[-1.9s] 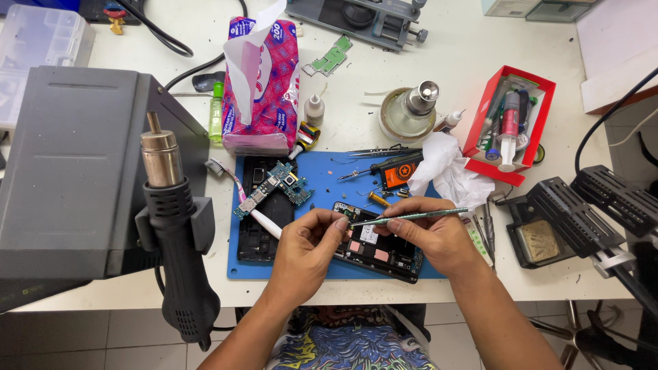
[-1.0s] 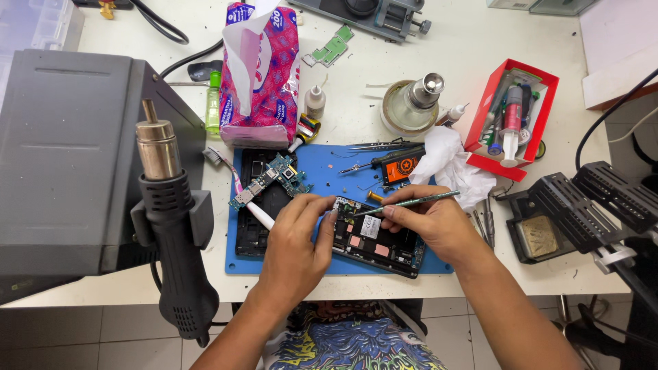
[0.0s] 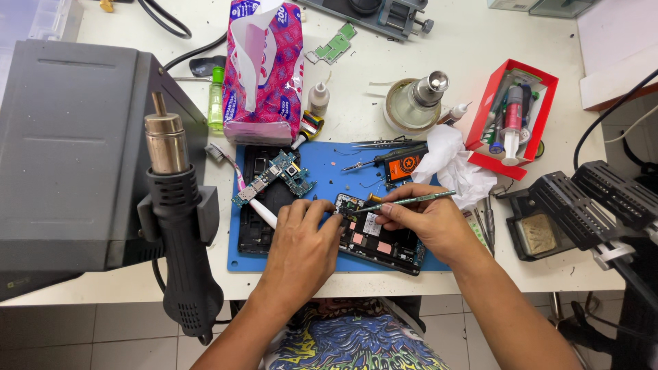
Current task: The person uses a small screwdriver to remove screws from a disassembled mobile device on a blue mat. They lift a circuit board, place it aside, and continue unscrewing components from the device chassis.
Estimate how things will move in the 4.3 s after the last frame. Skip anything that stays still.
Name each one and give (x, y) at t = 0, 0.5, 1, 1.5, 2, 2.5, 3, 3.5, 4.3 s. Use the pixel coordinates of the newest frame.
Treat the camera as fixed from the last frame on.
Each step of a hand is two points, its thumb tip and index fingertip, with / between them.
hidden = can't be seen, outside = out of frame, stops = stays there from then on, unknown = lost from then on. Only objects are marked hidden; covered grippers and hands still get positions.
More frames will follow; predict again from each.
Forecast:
green patterned metal tweezers: (406, 201) (406, 201) (405, 201) (410, 200) (418, 201) (421, 203) stops
left hand: (340, 227)/(340, 220) (342, 227)/(344, 213) (341, 231)/(351, 214) (344, 229)/(349, 214) (360, 233)/(347, 207) (353, 226)/(350, 210) (339, 233)/(350, 214) (339, 227)/(350, 210) (339, 233)/(348, 215)
right hand: (382, 209)/(382, 202) (382, 209)/(381, 203) (381, 209)/(379, 201) (388, 206)/(386, 198) (399, 204)/(397, 197) (401, 202)/(399, 198) (403, 205)/(399, 200) stops

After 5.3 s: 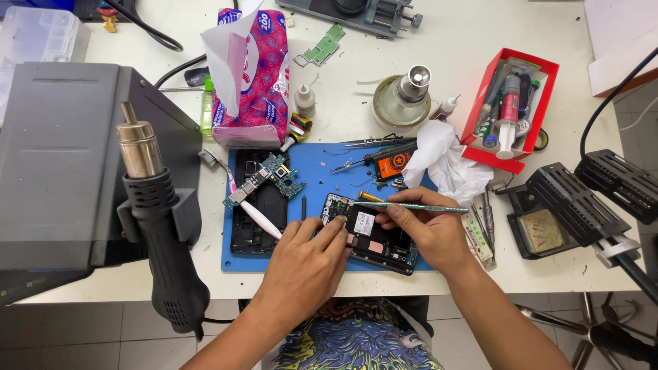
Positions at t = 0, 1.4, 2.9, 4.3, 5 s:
green patterned metal tweezers: (412, 207) (371, 211) (416, 204) (412, 210) (374, 223)
right hand: (390, 208)/(388, 201) (355, 215)/(338, 203) (409, 209)/(387, 179) (401, 213)/(382, 192) (361, 232)/(343, 210)

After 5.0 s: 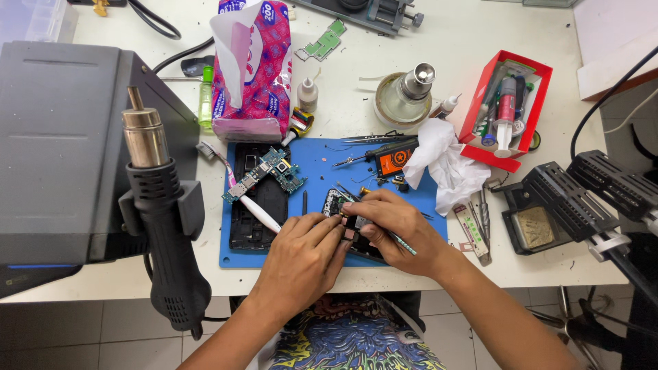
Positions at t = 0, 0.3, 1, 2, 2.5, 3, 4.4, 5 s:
green patterned metal tweezers: (377, 220) (365, 225) (369, 231) (386, 221) (414, 212) stops
left hand: (349, 240)/(344, 228) (349, 241)/(343, 227) (347, 245)/(342, 230) (332, 224)/(337, 210) (329, 225)/(343, 208) (332, 225)/(342, 212) (329, 210)/(335, 199) (329, 220)/(339, 210)
right hand: (364, 229)/(345, 207) (352, 230)/(339, 209) (353, 238)/(339, 216) (374, 227)/(359, 207) (408, 214)/(385, 188) (400, 215)/(381, 193) (400, 217)/(382, 197) (403, 211)/(383, 193)

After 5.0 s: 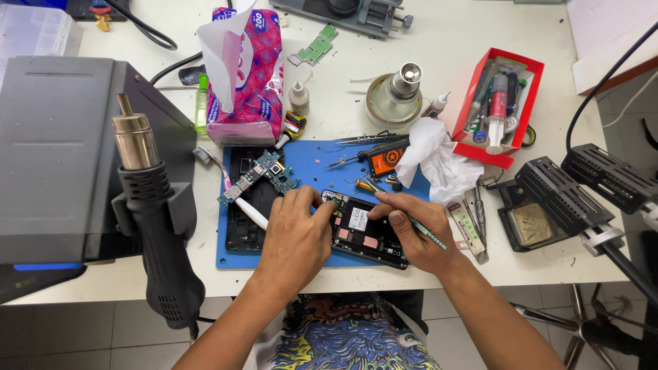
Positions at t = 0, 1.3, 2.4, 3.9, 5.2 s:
green patterned metal tweezers: (404, 214) (391, 205) (389, 206) (382, 229) (382, 226)
right hand: (393, 209)/(373, 192) (372, 209)/(368, 205) (369, 210)/(367, 206) (362, 231)/(357, 226) (365, 228)/(361, 221)

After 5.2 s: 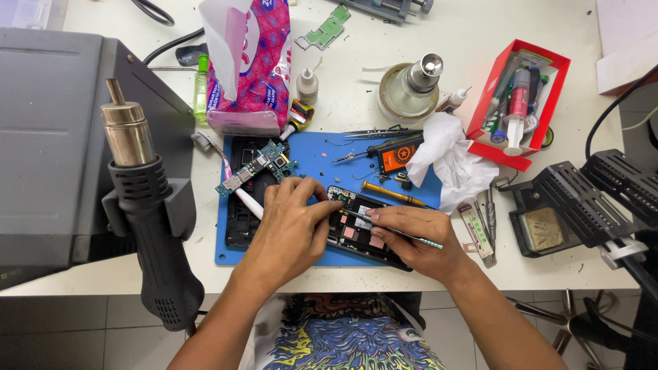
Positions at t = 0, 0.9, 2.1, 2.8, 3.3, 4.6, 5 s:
green patterned metal tweezers: (392, 228) (405, 215) (415, 202) (437, 169) (430, 169) (399, 225) (395, 226)
opened black phone chassis with white label: (370, 229) (370, 229) (379, 203) (379, 176) (376, 175) (375, 238) (376, 237)
left hand: (324, 218)/(338, 212) (324, 215)/(339, 210) (326, 186)/(317, 152) (349, 162)/(320, 113) (350, 162)/(318, 112) (332, 207)/(312, 167) (343, 202)/(333, 175)
right hand: (373, 229)/(369, 221) (384, 216)/(385, 205) (366, 236)/(392, 186) (384, 204)/(413, 140) (381, 200)/(407, 139) (388, 271)/(374, 210) (389, 268)/(370, 220)

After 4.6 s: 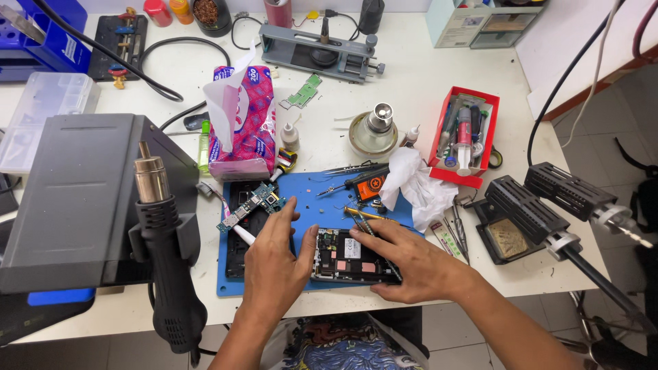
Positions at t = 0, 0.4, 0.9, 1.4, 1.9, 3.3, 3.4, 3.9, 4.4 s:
green patterned metal tweezers: (376, 244) (373, 245) (405, 227) (415, 220) (418, 212) (404, 227) (406, 228) (418, 227) (439, 210)
crumpled white tissue: (417, 188) (417, 188) (417, 188) (417, 188) (417, 188) (417, 188) (417, 188) (417, 188) (432, 178)
left hand: (314, 230)/(296, 199) (324, 226)/(314, 204) (337, 230)/(330, 206) (341, 236)/(338, 212) (335, 234)/(333, 212) (336, 235)/(333, 214) (336, 236)/(333, 213) (335, 237)/(332, 214) (339, 237)/(337, 211)
right hand: (373, 288)/(353, 232) (373, 285)/(350, 240) (389, 244)/(384, 213) (403, 216)/(395, 206) (406, 207)/(401, 199) (388, 226)/(393, 215) (389, 227)/(394, 215) (400, 227)/(403, 216) (432, 208)/(421, 199)

